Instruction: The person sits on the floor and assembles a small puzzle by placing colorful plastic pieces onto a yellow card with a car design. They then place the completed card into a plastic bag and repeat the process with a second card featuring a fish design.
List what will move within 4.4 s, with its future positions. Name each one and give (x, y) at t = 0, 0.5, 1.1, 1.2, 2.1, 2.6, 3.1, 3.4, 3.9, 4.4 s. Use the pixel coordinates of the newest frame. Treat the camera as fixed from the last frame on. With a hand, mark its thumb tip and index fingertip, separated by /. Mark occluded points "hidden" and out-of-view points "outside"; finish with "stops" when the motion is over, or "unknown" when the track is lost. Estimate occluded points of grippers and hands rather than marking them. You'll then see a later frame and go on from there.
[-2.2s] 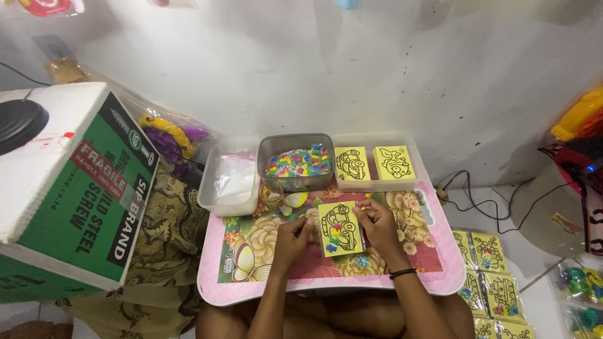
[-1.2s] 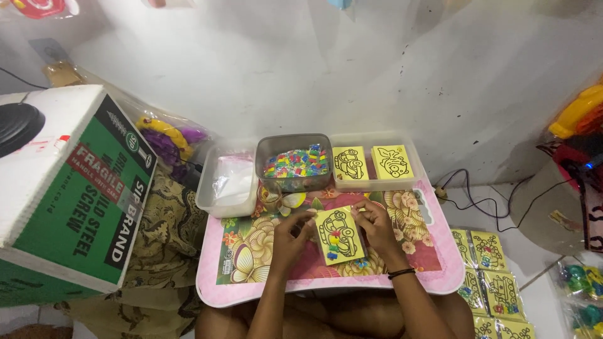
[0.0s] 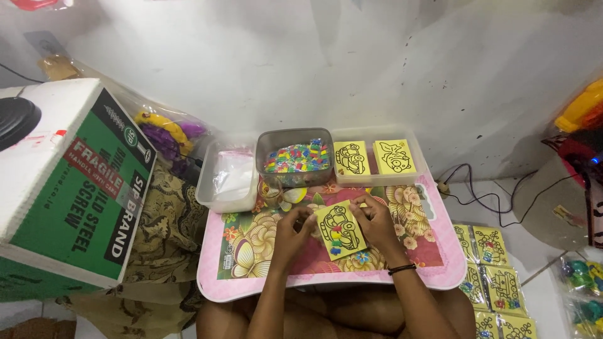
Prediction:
bagged yellow car card with colorful pieces: (340, 230) (337, 235) (338, 231) (337, 230) (337, 234) (339, 229) (340, 225) (403, 232) (561, 295) outside
left hand: (313, 216)/(315, 215) (314, 218)/(316, 221) (309, 214)/(316, 216) (313, 219)/(319, 223) (314, 218)/(307, 203) (319, 222)/(318, 222) (313, 217)/(313, 230) (314, 213)/(312, 232) (311, 214)/(309, 229) (316, 208)/(313, 221)
right hand: (352, 206)/(351, 208) (350, 208)/(344, 206) (353, 207)/(351, 210) (354, 206)/(352, 209) (352, 207)/(349, 209) (354, 204)/(351, 207) (353, 210)/(354, 210) (419, 215)/(417, 216) (582, 287)/(574, 288) outside/(577, 335)

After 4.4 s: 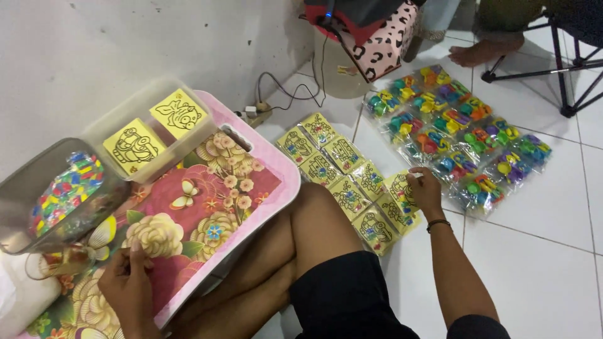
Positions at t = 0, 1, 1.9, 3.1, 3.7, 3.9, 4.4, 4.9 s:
bagged yellow car card with colorful pieces: (403, 192) (394, 209) (398, 214) stops
right hand: (409, 176)/(409, 172) (389, 206)/(398, 191) (378, 215)/(384, 199) (356, 247)/(365, 207) (354, 249)/(361, 212) (358, 249)/(360, 212) (365, 230)/(375, 201) (396, 211)/(416, 201)

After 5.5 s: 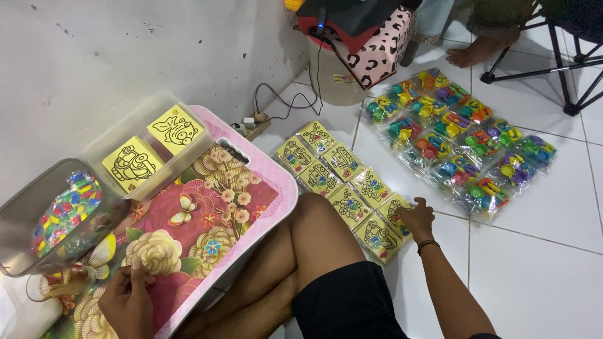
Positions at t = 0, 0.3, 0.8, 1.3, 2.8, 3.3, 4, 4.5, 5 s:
clear plastic bag: hidden hidden hidden hidden (7, 306) (7, 303) (42, 307) (161, 259) (156, 234)
left hand: (136, 263)/(145, 275) (136, 265)/(145, 276) (137, 261)/(147, 274) (138, 271)/(149, 280) (5, 317)/(20, 308) outside (49, 266)/(32, 243) (139, 255)/(146, 235) (138, 252)/(117, 227)
right hand: (398, 211)/(415, 201) (397, 209)/(415, 201) (372, 229)/(389, 207) (372, 226)/(389, 208) (161, 222)/(179, 218) (167, 220)/(186, 219) (171, 190)/(159, 213) (182, 203)/(160, 206) (179, 202)/(174, 201)

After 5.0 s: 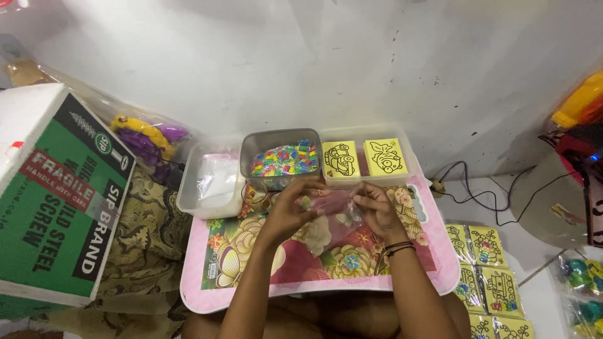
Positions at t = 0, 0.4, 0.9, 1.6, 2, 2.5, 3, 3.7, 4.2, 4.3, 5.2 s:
yellow fish card: (384, 157) (384, 157) (384, 157) (384, 157) (384, 157) (384, 157) (384, 157) (374, 149) (367, 197) (356, 202) (374, 193)
clear plastic bag: (334, 209) (327, 207) (325, 204) (322, 206) (320, 205) (326, 202) (323, 191) (309, 195) (312, 199) (313, 197) (323, 208)
left hand: (321, 213)/(325, 188) (311, 209)/(317, 201) (300, 202)/(300, 211) (303, 206)/(302, 216) (300, 206)/(301, 213) (294, 201)/(298, 209) (291, 202)/(300, 203) (289, 201)/(298, 205) (292, 203)/(299, 204) (293, 204)/(299, 206) (297, 204)/(302, 209)
right hand: (356, 199)/(351, 195) (355, 193)/(354, 189) (352, 189)/(351, 193) (348, 197)/(339, 208) (344, 198)/(328, 202) (376, 183)/(369, 187) (371, 167)/(381, 161) (367, 154)/(379, 150) (394, 192)/(377, 194) (363, 207)/(366, 197) (383, 195)/(395, 181)

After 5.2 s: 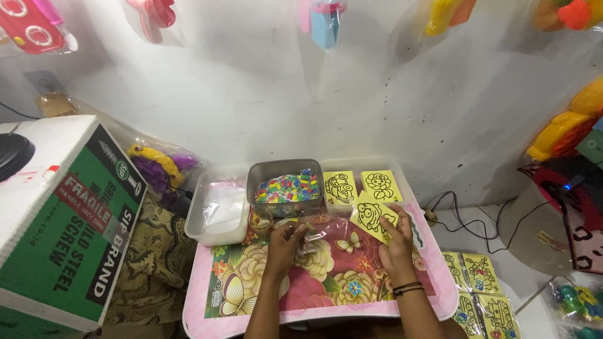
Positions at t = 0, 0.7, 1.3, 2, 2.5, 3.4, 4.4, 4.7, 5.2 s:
yellow fish card: (374, 218) (371, 219) (366, 225) (354, 231) (341, 234) (314, 238) (324, 240) (327, 236) (328, 235)
clear plastic bag: (327, 232) (328, 233) (328, 232) (333, 233) (338, 234) (327, 237) (336, 239) (339, 236) (339, 235)
left hand: (303, 227)/(307, 232) (303, 225)/(309, 231) (302, 224)/(308, 232) (306, 228)/(314, 232) (318, 240)/(317, 234) (313, 238)/(307, 230) (317, 244)/(318, 225) stops
right hand: (382, 219)/(393, 206) (380, 218)/(395, 205) (377, 220)/(386, 207) (359, 226)/(372, 207) (362, 227)/(364, 214) (351, 242)/(341, 232) (346, 239)/(352, 242) (349, 234)/(355, 239) (349, 235)/(355, 236)

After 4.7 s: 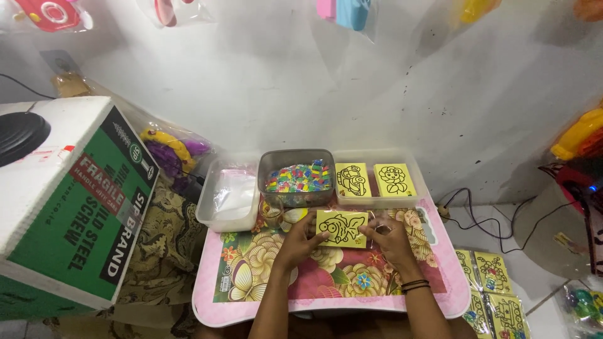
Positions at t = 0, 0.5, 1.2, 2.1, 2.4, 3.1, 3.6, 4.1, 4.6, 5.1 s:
yellow fish card: (341, 229) (341, 227) (338, 226) (330, 219) stops
clear plastic bag: (350, 229) (350, 227) (348, 226) (340, 220) stops
left hand: (328, 233)/(328, 214) (326, 233)/(327, 216) (326, 235)/(326, 220) (321, 226)/(321, 215) stops
right hand: (360, 228)/(366, 233) (360, 228)/(366, 230) (360, 225)/(360, 224) (363, 225)/(358, 218) (362, 228)/(356, 219) (363, 227)/(358, 213) (364, 225)/(356, 217) (370, 222)/(358, 228) (366, 222)/(354, 218) (367, 224)/(357, 213)

